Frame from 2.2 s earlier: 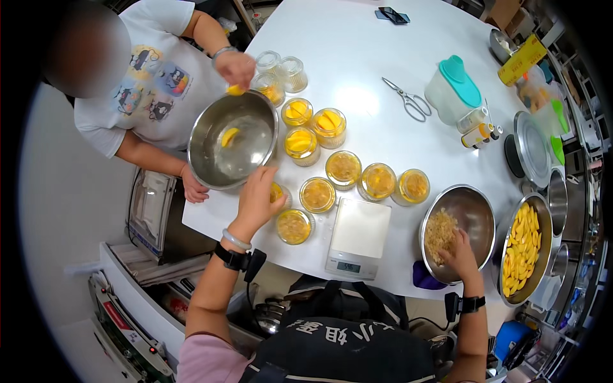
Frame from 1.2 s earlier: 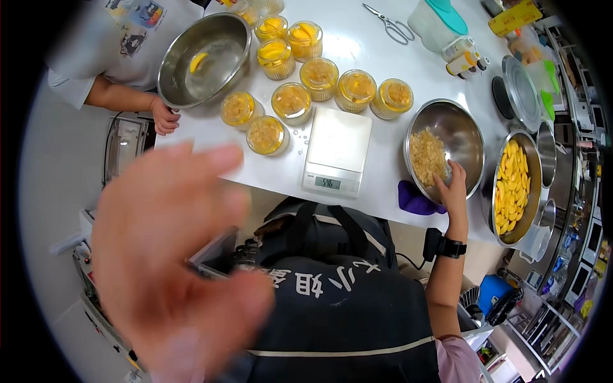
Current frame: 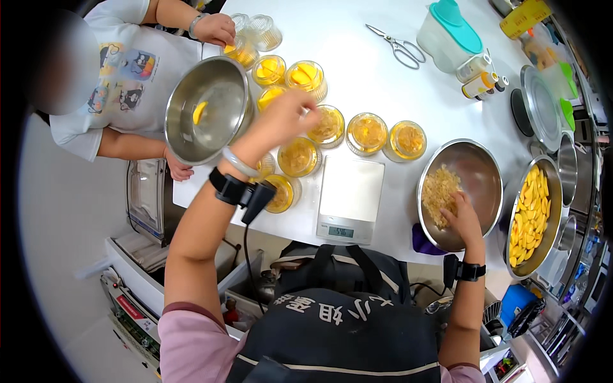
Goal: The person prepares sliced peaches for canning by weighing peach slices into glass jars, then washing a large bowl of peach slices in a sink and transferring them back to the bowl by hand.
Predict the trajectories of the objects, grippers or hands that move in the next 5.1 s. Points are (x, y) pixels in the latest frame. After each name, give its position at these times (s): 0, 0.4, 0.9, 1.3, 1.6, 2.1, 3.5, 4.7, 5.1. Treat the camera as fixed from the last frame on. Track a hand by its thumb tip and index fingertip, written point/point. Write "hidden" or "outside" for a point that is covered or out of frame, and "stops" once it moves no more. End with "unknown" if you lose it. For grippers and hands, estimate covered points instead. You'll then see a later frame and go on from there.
left hand: (318, 121)/(314, 111) (281, 116)/(271, 86) (281, 113)/(271, 87) (282, 113)/(272, 90) (280, 113)/(271, 87) (303, 148)/(294, 119) (307, 170)/(291, 138) unknown

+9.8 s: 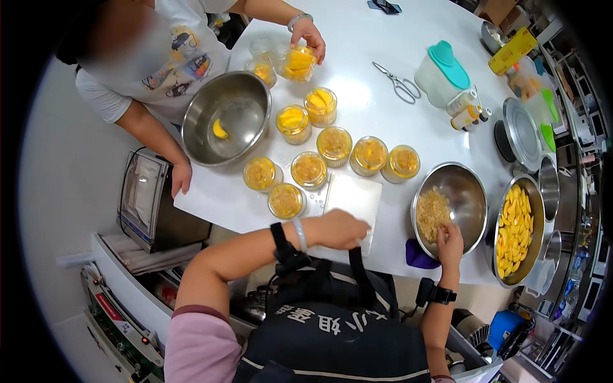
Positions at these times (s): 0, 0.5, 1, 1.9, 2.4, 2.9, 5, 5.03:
nearly empty glass jar: hidden hidden (283, 60) (359, 181) (354, 206) (351, 205) (372, 210) (376, 203)
left hand: (354, 244)/(354, 238) (261, 73)/(262, 68) (275, 67)/(277, 60) (336, 193)/(352, 186) (347, 230)/(355, 223) (336, 262)/(359, 249) (366, 230)/(383, 190) (370, 222)/(386, 178)

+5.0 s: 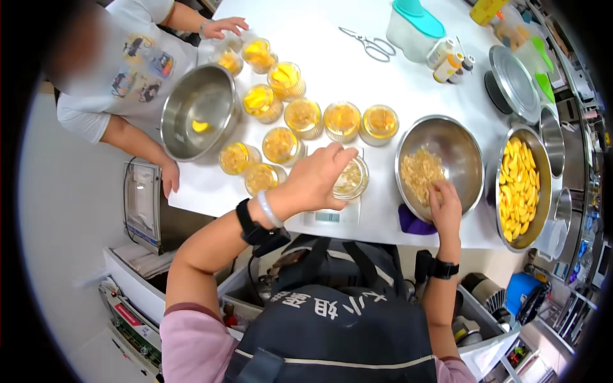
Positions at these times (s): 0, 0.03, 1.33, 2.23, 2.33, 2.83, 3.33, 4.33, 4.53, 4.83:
nearly empty glass jar: (348, 177) (349, 169) (271, 38) stops
glass jar of peach slices: (286, 80) (286, 80) (287, 80) (326, 152) (328, 173) (332, 181) stops
left hand: (344, 200)/(355, 154) (345, 190)/(355, 140) (276, 70)/(277, 64) (312, 135)/(323, 125) (317, 156)/(328, 148) (300, 170)/(298, 154) (275, 183)/(274, 170) (286, 193)/(285, 178) (285, 193)/(283, 179) (260, 176)/(261, 164)
right hand: (433, 189)/(435, 182) (434, 190)/(435, 183) (436, 183)/(438, 176) (440, 191)/(443, 183) (439, 192)/(442, 184) (434, 194)/(437, 185) (444, 186)/(447, 169) (411, 234)/(414, 220) (416, 220)/(435, 211) (441, 213)/(447, 208)

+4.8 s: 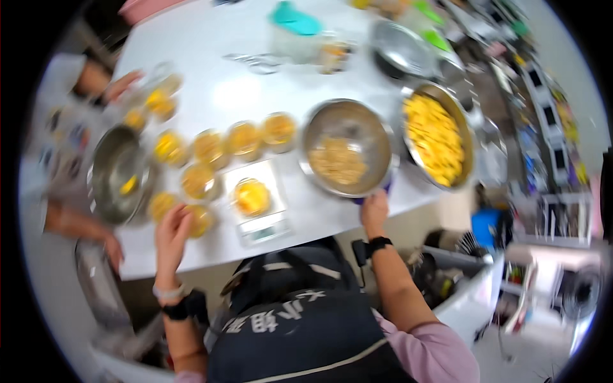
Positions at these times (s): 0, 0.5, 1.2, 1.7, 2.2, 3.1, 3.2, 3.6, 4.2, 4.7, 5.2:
glass jar of peach slices: (251, 197) (251, 197) (251, 197) (250, 200) (253, 200) (203, 243) (176, 264) (162, 252) stops
glass jar of peach slices: (171, 148) (171, 148) (171, 148) (171, 148) (171, 148) (171, 148) (171, 148) (171, 148) (171, 148) (165, 142) (254, 193)
peach slice: hidden hidden (421, 132) (289, 182) (252, 196) hidden hidden hidden hidden hidden hidden
left hand: (187, 219)/(185, 208) (215, 212)/(212, 198) (219, 219)/(213, 205) (260, 220)/(230, 181) (266, 219)/(241, 182) (220, 261)/(184, 225) (195, 276)/(158, 251) (173, 254)/(146, 250) (177, 167)/(158, 137) (171, 154)/(158, 123) (258, 211)/(252, 171)
right hand: (369, 192)/(373, 186) (382, 192)/(389, 180) (424, 135)/(427, 136) (306, 190)/(307, 183) (261, 207)/(261, 203) (337, 216)/(342, 210) (356, 215)/(363, 209) (383, 187)/(392, 173) (380, 183)/(400, 179) (377, 184)/(395, 183) (376, 190)/(387, 179)

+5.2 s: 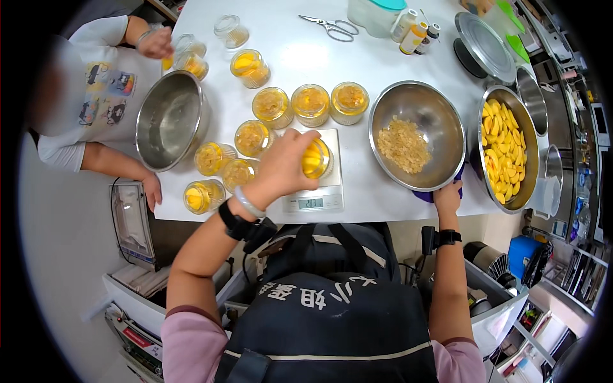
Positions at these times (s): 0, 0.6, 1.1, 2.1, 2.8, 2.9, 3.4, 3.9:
peach slice: hidden hidden hidden (308, 150) (321, 140) (337, 127) (489, 138) hidden
left hand: (313, 177)/(316, 135) (304, 178)/(288, 131) (280, 183)/(248, 145) (316, 180)/(296, 133) (324, 175)/(299, 129) (319, 171)/(299, 131) (285, 155)/(278, 133) (315, 170)/(303, 127)
right hand: (436, 184)/(448, 176) (488, 176)/(491, 177) (437, 145)/(441, 136) (311, 157)/(317, 146) (321, 148)/(331, 136) (334, 134)/(343, 124) (492, 145)/(495, 135) (512, 178)/(514, 171)

